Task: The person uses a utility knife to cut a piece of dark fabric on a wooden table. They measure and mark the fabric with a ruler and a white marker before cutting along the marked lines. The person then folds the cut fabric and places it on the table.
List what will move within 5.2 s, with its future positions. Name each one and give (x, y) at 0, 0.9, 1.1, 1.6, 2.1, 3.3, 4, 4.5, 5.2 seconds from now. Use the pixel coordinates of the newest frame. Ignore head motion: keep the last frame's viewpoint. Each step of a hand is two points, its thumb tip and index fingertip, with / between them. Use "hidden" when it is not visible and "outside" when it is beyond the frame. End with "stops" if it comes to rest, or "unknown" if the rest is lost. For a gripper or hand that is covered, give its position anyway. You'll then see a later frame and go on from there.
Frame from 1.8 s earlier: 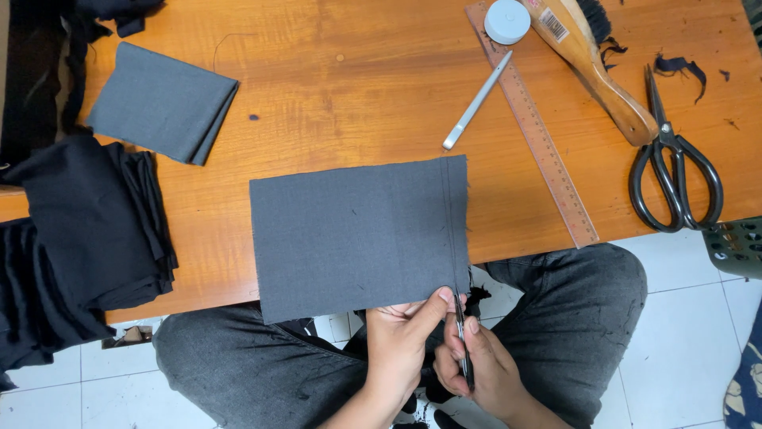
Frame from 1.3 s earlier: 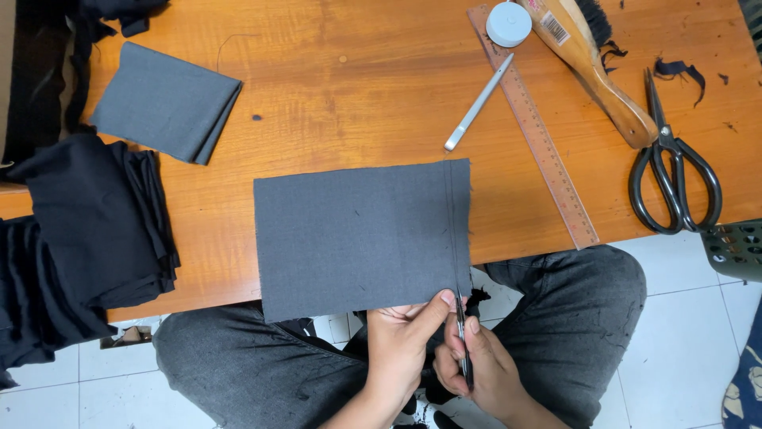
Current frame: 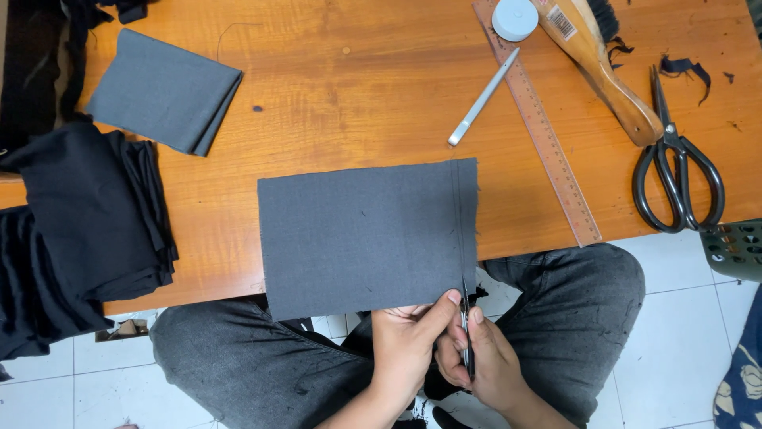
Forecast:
dark gray rectangular fabric piece: (369, 237) (371, 237) (371, 236) (372, 240) (373, 242) (377, 244) (380, 247) (382, 251) (381, 255)
small black thread snips: (467, 325) (468, 325) (468, 324) (468, 323) (468, 321) (471, 317) (472, 315) stops
left hand: (457, 291)/(459, 335) (458, 290)/(460, 334) (458, 292)/(460, 331) (457, 296)/(463, 330) (458, 296)/(464, 327) (446, 290)/(439, 292) (448, 292)/(440, 301) (452, 294)/(451, 317) (452, 302)/(445, 324)
right hand: (473, 310)/(462, 372) (473, 311)/(462, 369) (475, 309)/(461, 364) (472, 306)/(464, 375) (472, 304)/(463, 376) (477, 299)/(464, 346) (479, 295)/(465, 366) stops

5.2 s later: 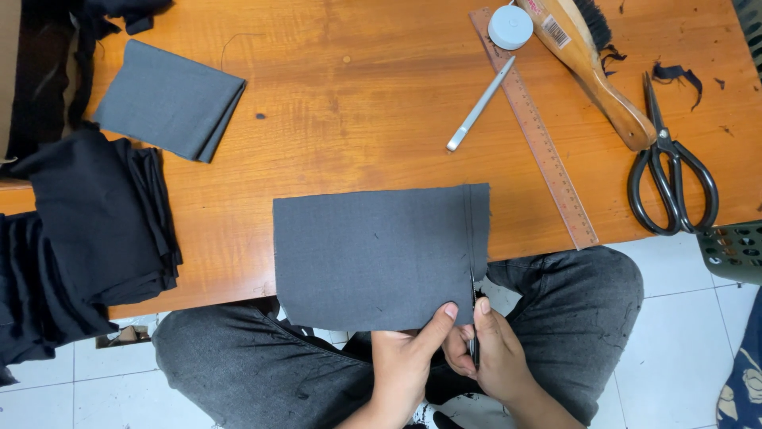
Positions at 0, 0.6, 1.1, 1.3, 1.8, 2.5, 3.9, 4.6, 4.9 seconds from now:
dark gray rectangular fabric piece: (381, 260) (381, 264) (384, 267) (383, 268) (384, 271) (384, 276) (388, 282) stops
small black thread snips: (475, 317) (476, 315) (477, 315) (477, 315) (478, 312) (479, 305) (484, 288) stops
left hand: (451, 306)/(444, 328) (455, 308)/(456, 360) (451, 314)/(439, 306) (454, 317)/(450, 335) (457, 322)/(457, 336) (459, 329)/(459, 328) (460, 338)/(437, 294) (461, 344)/(445, 303) (461, 346)/(440, 303)
right hand: (480, 300)/(470, 369) (480, 297)/(474, 367) (483, 295)/(472, 367) (481, 296)/(476, 365) (483, 295)/(469, 362) (483, 293)/(472, 354) (492, 286)/(473, 330) (496, 283)/(453, 301) (496, 283)/(453, 301)

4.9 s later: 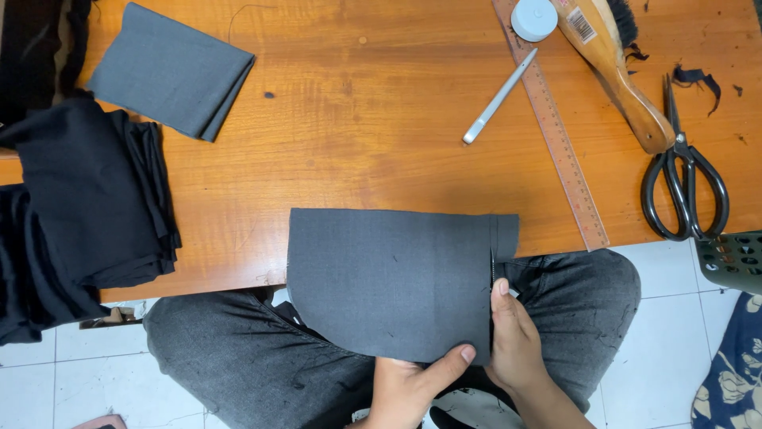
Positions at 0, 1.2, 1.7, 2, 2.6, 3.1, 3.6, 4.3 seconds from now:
dark gray rectangular fabric piece: (395, 282) (394, 292) (395, 295) (393, 295) (392, 300) (391, 301) stops
left hand: (468, 344)/(447, 300) (466, 357)/(442, 305) (466, 363)/(443, 310) (465, 364)/(446, 315) (465, 370)/(462, 334) (461, 372)/(450, 325) stops
right hand: (503, 281)/(457, 298) (503, 281)/(459, 300) (503, 281)/(462, 298) (503, 280)/(490, 338) (504, 281)/(485, 335) (502, 281)/(487, 331) (503, 278)/(490, 324) (502, 277)/(484, 328)

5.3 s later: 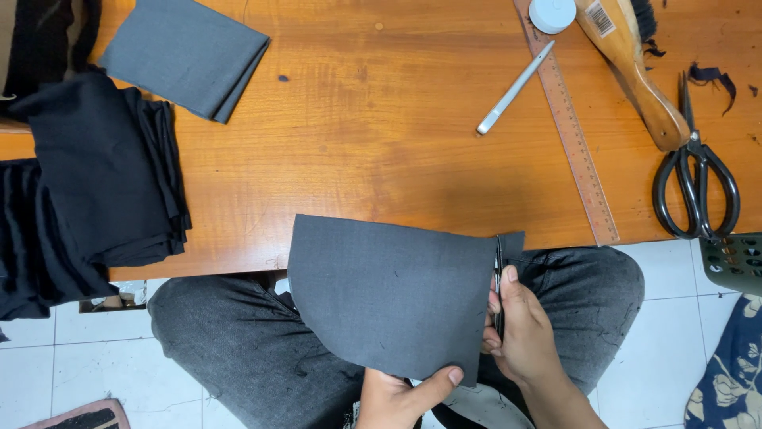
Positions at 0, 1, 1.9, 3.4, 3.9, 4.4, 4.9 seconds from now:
dark gray rectangular fabric piece: (393, 298) (397, 278) (388, 292) (368, 158) (372, 182) (367, 182) (368, 178)
small black thread snips: (499, 284) (548, 275) (549, 267) (540, 270) (476, 292) (464, 276) (466, 278)
left hand: (458, 366)/(451, 324) (410, 354)/(380, 377) (338, 354)/(319, 276) (472, 274)/(431, 154) (442, 280)/(445, 185) (421, 281)/(442, 184) (428, 275)/(442, 183)
right hand: (508, 268)/(489, 310) (562, 255)/(535, 292) (489, 291)/(537, 293) (514, 273)/(517, 296) (478, 272)/(472, 316) (471, 258)/(461, 302) (472, 261)/(464, 305)

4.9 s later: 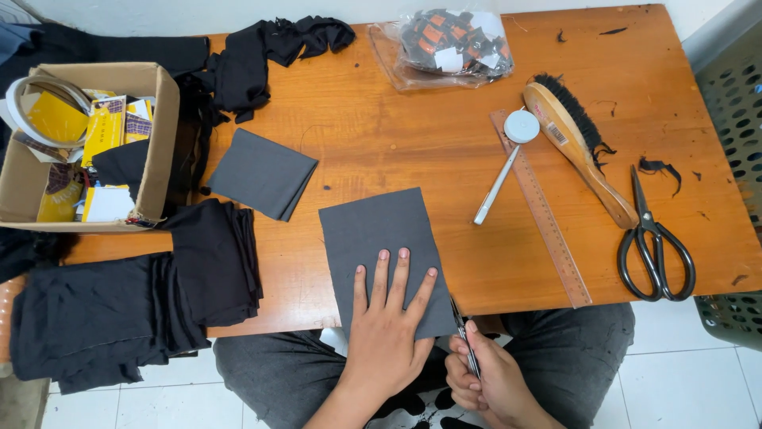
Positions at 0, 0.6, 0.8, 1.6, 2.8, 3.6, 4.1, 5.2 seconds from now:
dark gray rectangular fabric piece: (385, 263) (385, 262) (385, 262) (395, 264) (459, 331) (456, 334) (455, 333) (460, 341)
small black thread snips: (463, 335) (461, 334) (460, 336) (523, 328) (532, 284) (492, 330) (484, 329) (493, 324)
left hand: (431, 334)/(436, 269) (428, 333)/(434, 270) (428, 332)/(434, 269) (439, 332)/(451, 271) (449, 339)/(463, 312) (461, 344)/(465, 353) (459, 345)/(469, 337) (457, 344)/(466, 362)
right hand: (468, 321)/(462, 357) (467, 318)/(455, 354) (466, 316)/(453, 354) (491, 318)/(484, 292) (491, 294)/(488, 289) (495, 304)/(523, 346) (489, 302)/(524, 341) (496, 294)/(519, 339)

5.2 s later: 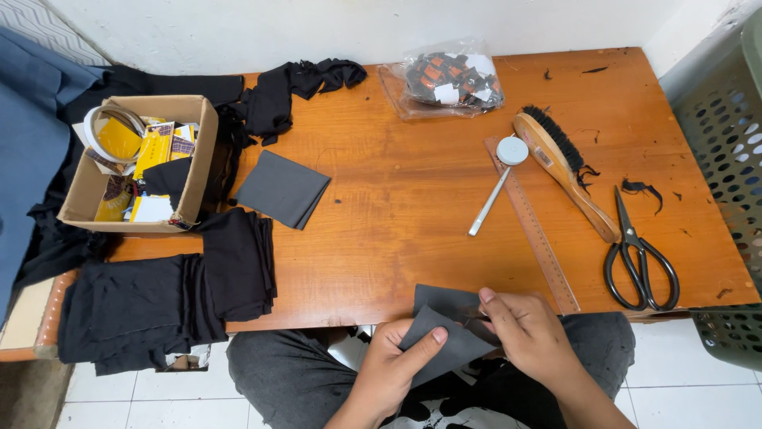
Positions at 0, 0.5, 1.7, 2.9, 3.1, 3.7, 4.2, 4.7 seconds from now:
dark gray rectangular fabric piece: (450, 331) (445, 331) (442, 332) (452, 345) (461, 338) (406, 309) (404, 285) (385, 260)
small black thread snips: (481, 319) (477, 322) (470, 320) (483, 310) (535, 277) (523, 278) (475, 294) (527, 285)
left hand: (445, 330)/(454, 348) (438, 326)/(450, 335) (436, 323)/(450, 328) (457, 346)/(420, 368) (453, 339)/(474, 345) (347, 280)/(369, 293) (377, 299)/(380, 265) (364, 337)/(357, 289)
right hand: (483, 292)/(505, 334) (484, 303)/(514, 342) (476, 298)/(501, 341) (448, 318)/(448, 325) (508, 273)/(493, 280) (492, 290)/(527, 307) (459, 298)/(464, 277) (520, 297)/(529, 275)

